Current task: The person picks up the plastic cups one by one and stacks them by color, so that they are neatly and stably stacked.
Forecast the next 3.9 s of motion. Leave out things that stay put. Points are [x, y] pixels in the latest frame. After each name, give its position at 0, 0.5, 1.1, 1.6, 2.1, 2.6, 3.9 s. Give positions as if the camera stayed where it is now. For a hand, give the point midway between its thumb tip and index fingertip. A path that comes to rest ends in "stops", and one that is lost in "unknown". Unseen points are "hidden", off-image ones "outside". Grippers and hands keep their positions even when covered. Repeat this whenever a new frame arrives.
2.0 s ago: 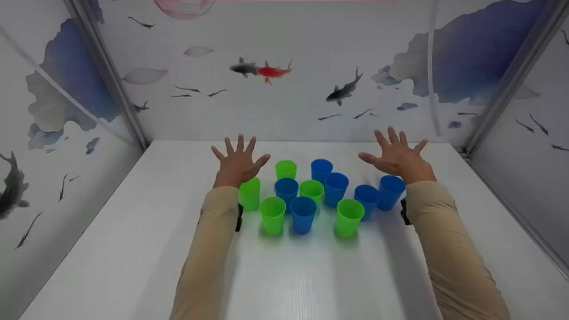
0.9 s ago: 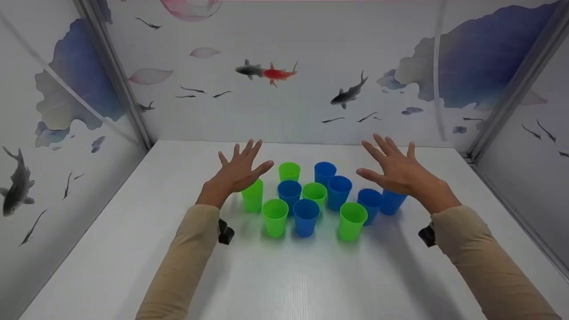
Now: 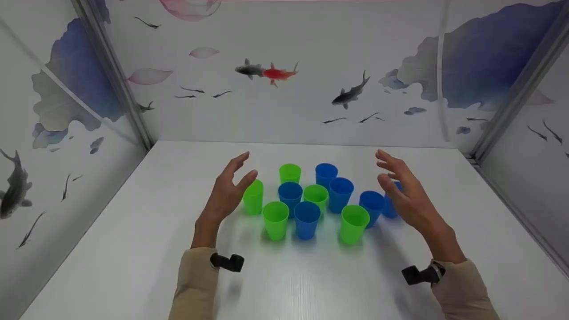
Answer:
left hand: [258, 164] [256, 169] [256, 180] [257, 184] stops
right hand: [379, 165] [375, 182] [374, 207] [377, 222] [366, 220] [358, 219] [352, 212]

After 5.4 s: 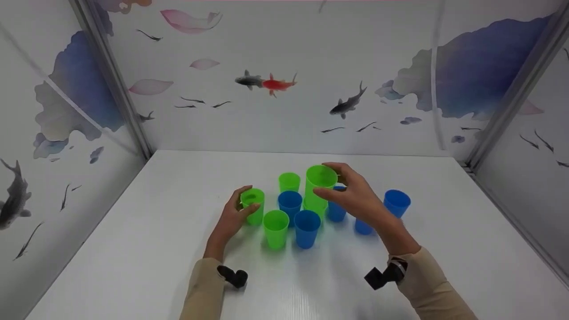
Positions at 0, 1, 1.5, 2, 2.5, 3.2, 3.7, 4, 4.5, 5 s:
green plastic cup: [319, 188] [275, 180] [263, 184] [257, 180] [255, 182] [252, 190] [254, 197] stops
right hand: [322, 177] [278, 170] [266, 173] [260, 171] [258, 173] [255, 182] [258, 184] [265, 183] [285, 189] [314, 184]

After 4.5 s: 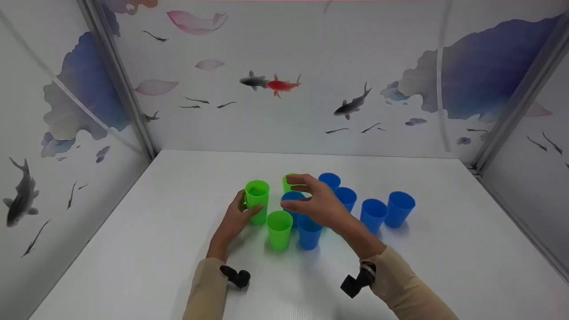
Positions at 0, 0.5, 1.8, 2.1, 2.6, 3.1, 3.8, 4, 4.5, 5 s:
right hand: [288, 190] [318, 185] [328, 195] [328, 195] [326, 198] [324, 199] stops

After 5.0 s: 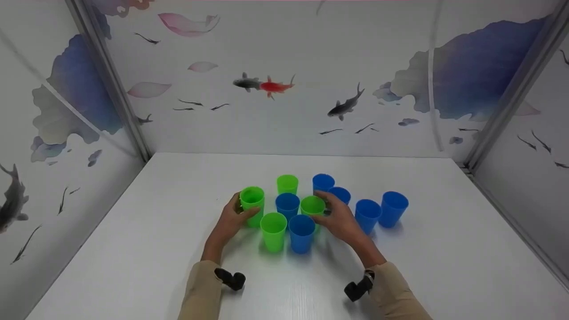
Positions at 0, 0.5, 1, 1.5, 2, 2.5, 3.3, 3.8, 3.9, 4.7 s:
green plastic cup: [312, 209] [317, 204] [319, 202] [320, 197] [311, 187] [288, 180] [258, 175] [250, 183] [250, 184] [252, 197]
right hand: [316, 203] [320, 196] [321, 190] [323, 183] [314, 175] [291, 169] [264, 163] [254, 170] [253, 172] [255, 185]

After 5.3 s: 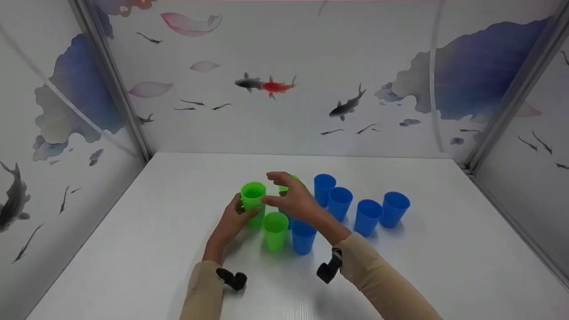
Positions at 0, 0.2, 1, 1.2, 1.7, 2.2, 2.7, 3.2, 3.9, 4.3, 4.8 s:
green plastic cup: [276, 232] [276, 232] [276, 232] [276, 232] [276, 232] [276, 232] [274, 232] [273, 232] [273, 211] [277, 195] [272, 179]
right hand: [269, 186] [276, 188] [283, 211] [283, 214] [283, 220] [282, 222] [279, 222] [277, 224] [278, 203] [281, 188] [276, 170]

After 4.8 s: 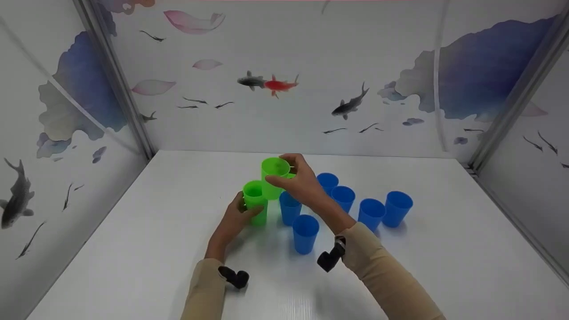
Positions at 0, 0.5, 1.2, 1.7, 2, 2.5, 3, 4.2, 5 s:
green plastic cup: [274, 178] [261, 171] [257, 180] [255, 190] stops
right hand: [278, 168] [265, 162] [260, 170] [267, 172] [281, 168] [297, 166] [299, 173] [298, 180] [299, 181]

